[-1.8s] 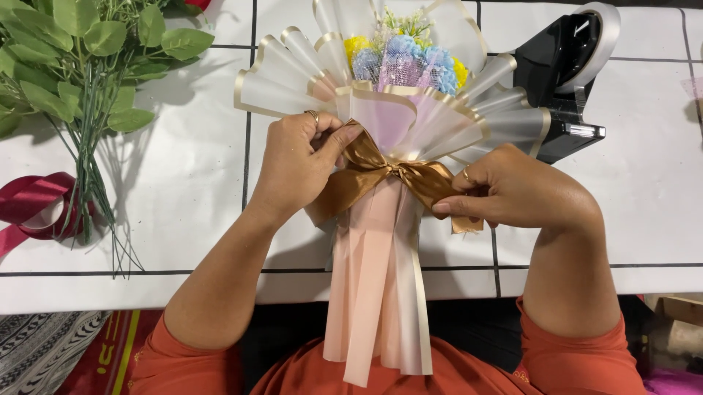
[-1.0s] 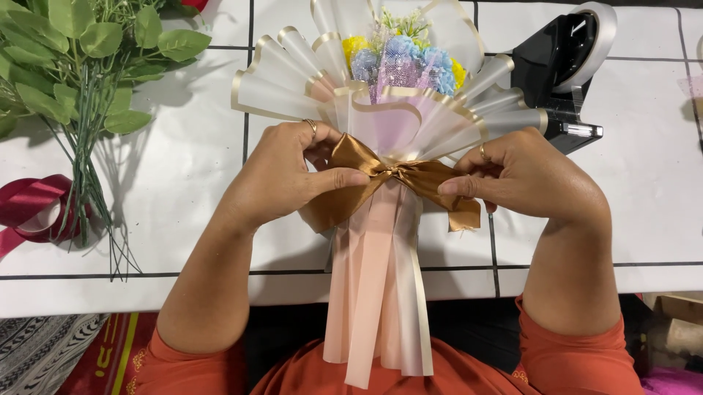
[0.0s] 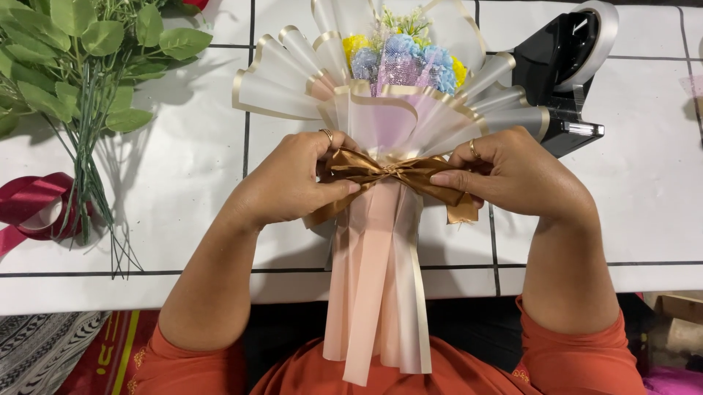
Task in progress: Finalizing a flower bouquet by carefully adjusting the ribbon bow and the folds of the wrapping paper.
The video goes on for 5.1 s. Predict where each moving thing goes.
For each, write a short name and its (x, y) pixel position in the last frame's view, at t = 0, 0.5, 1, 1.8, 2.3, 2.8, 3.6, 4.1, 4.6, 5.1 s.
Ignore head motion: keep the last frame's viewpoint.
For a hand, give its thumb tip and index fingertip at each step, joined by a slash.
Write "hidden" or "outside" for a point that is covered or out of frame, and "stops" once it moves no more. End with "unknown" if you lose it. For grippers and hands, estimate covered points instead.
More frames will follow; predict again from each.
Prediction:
left hand: (356, 185)/(365, 166) (335, 186)/(367, 169) (362, 181)/(361, 163) (372, 160)/(359, 158) (364, 175)/(360, 163) (364, 176)/(360, 164) (377, 162)/(371, 160) (363, 153)/(361, 158) stops
right hand: (437, 179)/(461, 198) (436, 182)/(452, 197) (427, 188)/(446, 199) (421, 199)/(436, 201) (429, 162)/(437, 161) (423, 166)/(424, 169) (413, 184)/(419, 191) (416, 183)/(429, 206) (418, 185)/(433, 208) (420, 189)/(438, 210)

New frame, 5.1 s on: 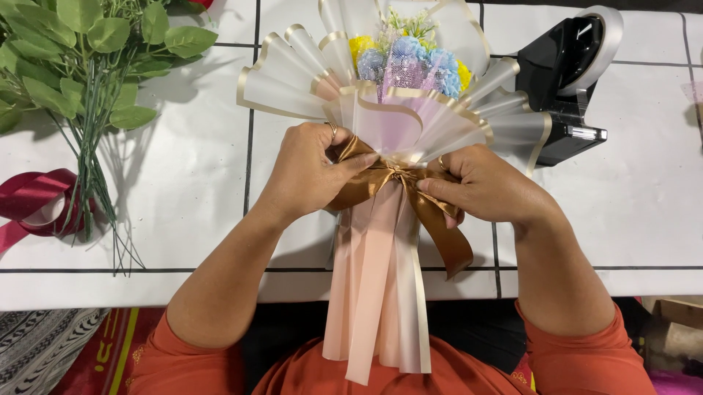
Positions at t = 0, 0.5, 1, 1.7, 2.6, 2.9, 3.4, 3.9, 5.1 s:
left hand: (365, 156)/(364, 157) (360, 157)/(362, 156) (369, 164)/(365, 161) (345, 149)/(346, 146) (349, 160)/(345, 141) (351, 151)/(343, 136) (360, 148)/(350, 146) (362, 177)/(356, 167) (358, 155)/(358, 155)
right hand: (422, 189)/(441, 211) (427, 188)/(443, 211) (419, 186)/(440, 204) (444, 181)/(456, 203) (454, 161)/(455, 159) (446, 182)/(449, 182) (447, 178)/(449, 180) (445, 184)/(452, 184) (446, 166)/(455, 161)

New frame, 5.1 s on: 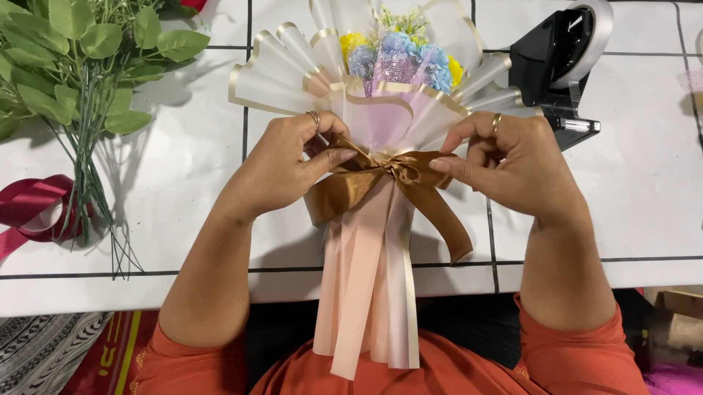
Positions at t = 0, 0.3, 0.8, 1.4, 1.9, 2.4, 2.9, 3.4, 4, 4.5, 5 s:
left hand: (351, 153)/(351, 154) (354, 151)/(347, 149) (347, 129)/(346, 136) (363, 140)/(347, 131) (368, 154)/(363, 149) (366, 134)/(361, 143) (326, 104)/(317, 125) (347, 150)/(345, 151) (368, 157)/(339, 146) (369, 176)/(356, 184) (351, 192)/(345, 194)
right hand: (438, 162)/(448, 156) (389, 179)/(376, 166) (383, 189)/(369, 182) (389, 192)/(377, 188) (384, 190)/(377, 189) (381, 194)/(375, 189) (458, 122)/(462, 116) (437, 167)/(435, 150) (435, 166)/(439, 145) (434, 165)/(436, 152) (431, 170)/(430, 154)

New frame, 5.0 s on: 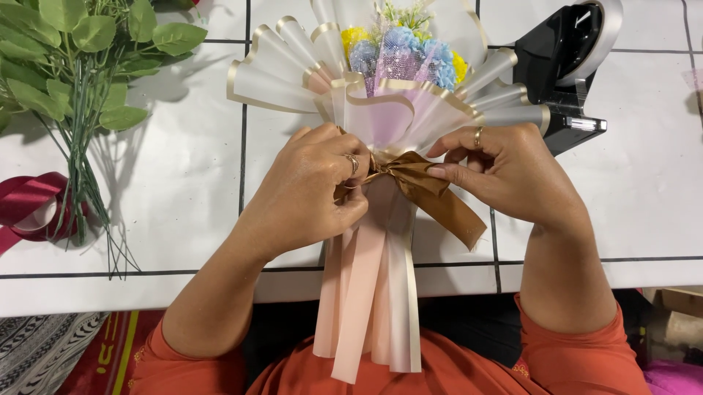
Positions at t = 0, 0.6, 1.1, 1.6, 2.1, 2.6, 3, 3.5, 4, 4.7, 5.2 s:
left hand: (352, 193)/(346, 195) (341, 199)/(331, 203) (341, 198)/(331, 201) (340, 197)/(326, 200) (342, 200)/(327, 203) (345, 196)/(327, 202) (351, 208)/(339, 202) (372, 178)/(349, 160) (372, 169)/(367, 164) (368, 158)/(370, 159) (363, 159)/(366, 161)
right hand: (434, 170)/(433, 153) (444, 172)/(414, 158) (445, 179)/(418, 164) (436, 187)/(450, 184) (433, 192)/(450, 201) (406, 175)/(426, 193) (405, 176)/(439, 176) (405, 174)/(406, 168) (401, 171)/(406, 168) (405, 175)/(402, 172) (409, 178)/(406, 176)

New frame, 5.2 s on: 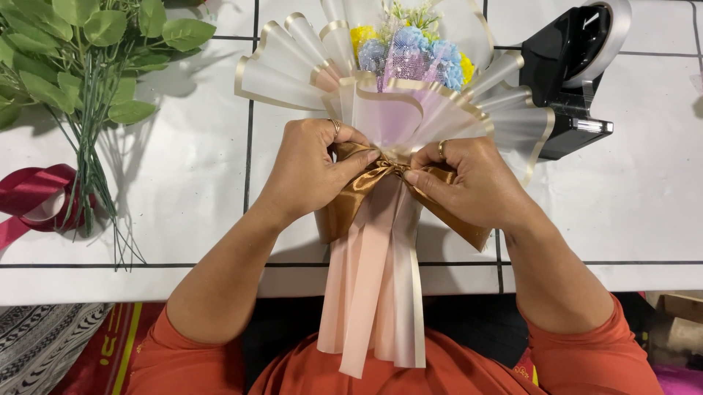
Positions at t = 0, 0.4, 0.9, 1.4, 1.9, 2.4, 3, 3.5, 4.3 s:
wrapped flower bouquet with gold ribbon bow: (391, 153) (390, 152) (391, 152) (392, 153) (392, 153) (392, 154) (390, 149) (396, 126) (403, 101)
left hand: (369, 157)/(372, 159) (367, 157)/(371, 157) (371, 181)/(358, 155) (342, 145)/(342, 121) (339, 96)/(328, 84) (357, 105)/(350, 97) (346, 92)/(345, 89) (335, 66)/(340, 64) (327, 37)/(305, 127)
right hand: (414, 176)/(411, 174) (415, 180)/(412, 179) (434, 145)/(438, 167) (438, 185)/(442, 184) (449, 136)/(461, 129) (403, 152)/(411, 132) (403, 146)/(405, 132) (417, 141)/(426, 126) (422, 174)/(474, 188)

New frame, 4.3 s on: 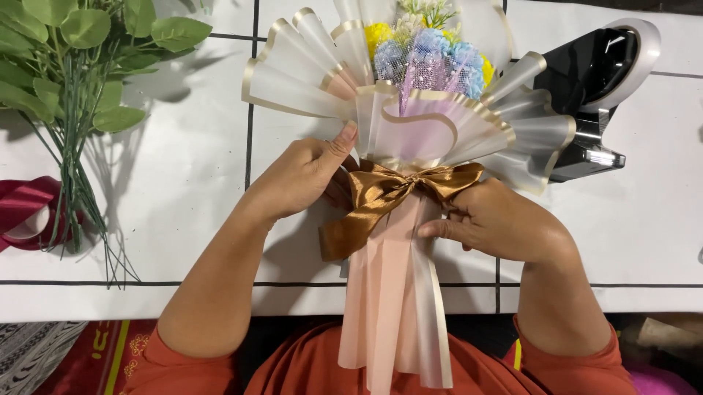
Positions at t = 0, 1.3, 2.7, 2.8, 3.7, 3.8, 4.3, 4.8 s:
wrapped flower bouquet with gold ribbon bow: (406, 170) (392, 185) (393, 189) stops
left hand: (349, 123)/(325, 188) (390, 134)/(388, 132) (371, 129)/(374, 127) (368, 122)/(371, 123) (359, 84)/(364, 89) (359, 86)/(364, 89) (360, 78)/(368, 81) (365, 85)/(371, 83)
right hand: (421, 228)/(464, 240) (411, 150)/(408, 140) (405, 152)/(404, 127) (405, 146)/(406, 123) (441, 105)/(439, 84) (449, 97)/(443, 79) (439, 88)/(424, 78) (436, 93)/(436, 81)

